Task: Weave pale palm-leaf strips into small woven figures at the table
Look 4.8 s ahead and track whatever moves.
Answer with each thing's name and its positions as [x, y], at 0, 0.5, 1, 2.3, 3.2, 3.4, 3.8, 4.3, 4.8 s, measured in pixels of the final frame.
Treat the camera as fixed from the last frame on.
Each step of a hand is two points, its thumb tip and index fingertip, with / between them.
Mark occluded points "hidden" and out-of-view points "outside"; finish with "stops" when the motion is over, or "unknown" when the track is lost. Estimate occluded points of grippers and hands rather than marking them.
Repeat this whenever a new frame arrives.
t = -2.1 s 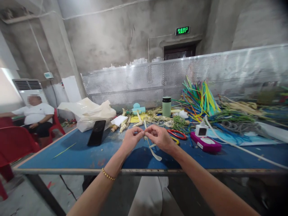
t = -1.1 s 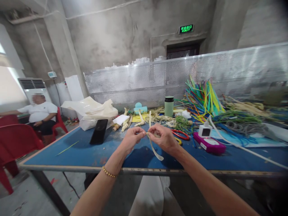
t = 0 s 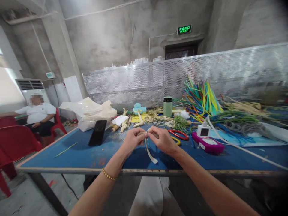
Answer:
pale palm-leaf strip weaving: [147, 134] [146, 134] [146, 134] [150, 139] [143, 129] [145, 127] [145, 130] stops
left hand: [149, 134]/[147, 136] [148, 133]/[146, 136] [147, 132]/[146, 135] [153, 140]/[150, 144] [143, 128]/[145, 125] [144, 129]/[146, 128] [146, 131]/[145, 132] stops
right hand: [149, 134]/[149, 137] [149, 134]/[151, 138] [149, 133]/[151, 137] [150, 131]/[154, 136] [147, 132]/[145, 135] [150, 129]/[149, 131] [147, 133]/[150, 140] [147, 134]/[151, 142] [151, 130]/[152, 135]

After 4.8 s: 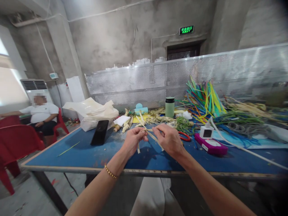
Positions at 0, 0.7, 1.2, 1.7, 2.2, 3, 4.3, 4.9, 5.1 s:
pale palm-leaf strip weaving: [147, 132] [148, 135] [147, 135] [151, 137] [150, 138] [153, 136] [149, 137] [150, 138] [151, 138]
left hand: [148, 132]/[146, 133] [150, 133]/[147, 135] [148, 133]/[147, 136] [153, 138]/[151, 139] [153, 140]/[150, 141] [154, 137]/[154, 135] [150, 138]/[150, 134] [151, 141]/[148, 143] [152, 140]/[149, 143]
right hand: [153, 130]/[153, 136] [149, 135]/[150, 138] [149, 135]/[150, 138] [150, 133]/[152, 136] [148, 134]/[153, 138] [151, 128]/[155, 134] [149, 132]/[152, 137] stops

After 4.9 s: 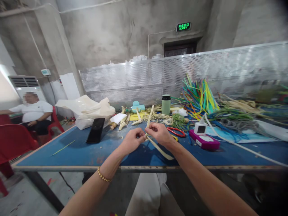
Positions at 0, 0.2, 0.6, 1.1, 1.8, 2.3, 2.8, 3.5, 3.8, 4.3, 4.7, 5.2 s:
right hand: [146, 129]/[150, 134] [146, 129]/[149, 133] [147, 128]/[147, 128] [146, 135]/[145, 136] [147, 136]/[146, 137] [147, 136]/[146, 134] [145, 137]/[147, 138] [147, 136]/[149, 139] [147, 136]/[147, 139] [147, 130]/[148, 134] [146, 132]/[149, 134] [146, 133]/[149, 136]

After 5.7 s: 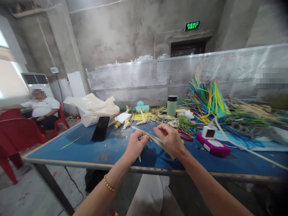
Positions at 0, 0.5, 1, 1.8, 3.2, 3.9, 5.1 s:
left hand: [150, 137]/[148, 140] [149, 135]/[149, 138] [147, 135]/[148, 139] [146, 133]/[149, 138] [144, 132]/[147, 136] [147, 134]/[148, 138] [149, 136]/[148, 141]
right hand: [154, 130]/[155, 134] [152, 136]/[151, 140] [152, 141]/[151, 144] [151, 138]/[147, 137] [151, 138]/[148, 137] [154, 134]/[151, 135] [152, 136]/[152, 140]

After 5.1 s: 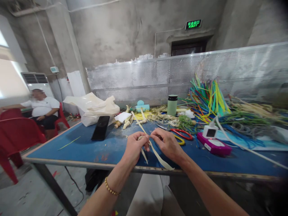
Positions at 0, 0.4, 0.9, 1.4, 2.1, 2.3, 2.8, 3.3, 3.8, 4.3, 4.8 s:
pale palm-leaf strip weaving: [148, 139] [154, 141] [153, 141] [153, 142] [152, 140] [150, 138] [151, 137] [152, 138] stops
left hand: [150, 135]/[149, 140] [157, 143]/[156, 144] [157, 139]/[156, 144] [156, 141]/[158, 147] [153, 139]/[152, 140] [151, 138]/[150, 138] [149, 136]/[148, 138] [150, 137]/[149, 140] [150, 140]/[151, 142] stops

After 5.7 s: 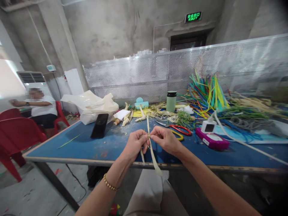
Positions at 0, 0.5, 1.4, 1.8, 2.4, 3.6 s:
pale palm-leaf strip weaving: [149, 137] [149, 136] [147, 136] [146, 136] [152, 137] [150, 117]
left hand: [150, 136]/[148, 141] [149, 134]/[149, 139] [149, 133]/[149, 138] [148, 134]/[148, 138] [155, 139]/[155, 139] [153, 116]/[151, 116]
right hand: [151, 136]/[152, 140] [150, 135]/[152, 138] [149, 139]/[153, 144] [149, 141]/[152, 145] [152, 128]/[155, 134] [151, 115]/[153, 121]

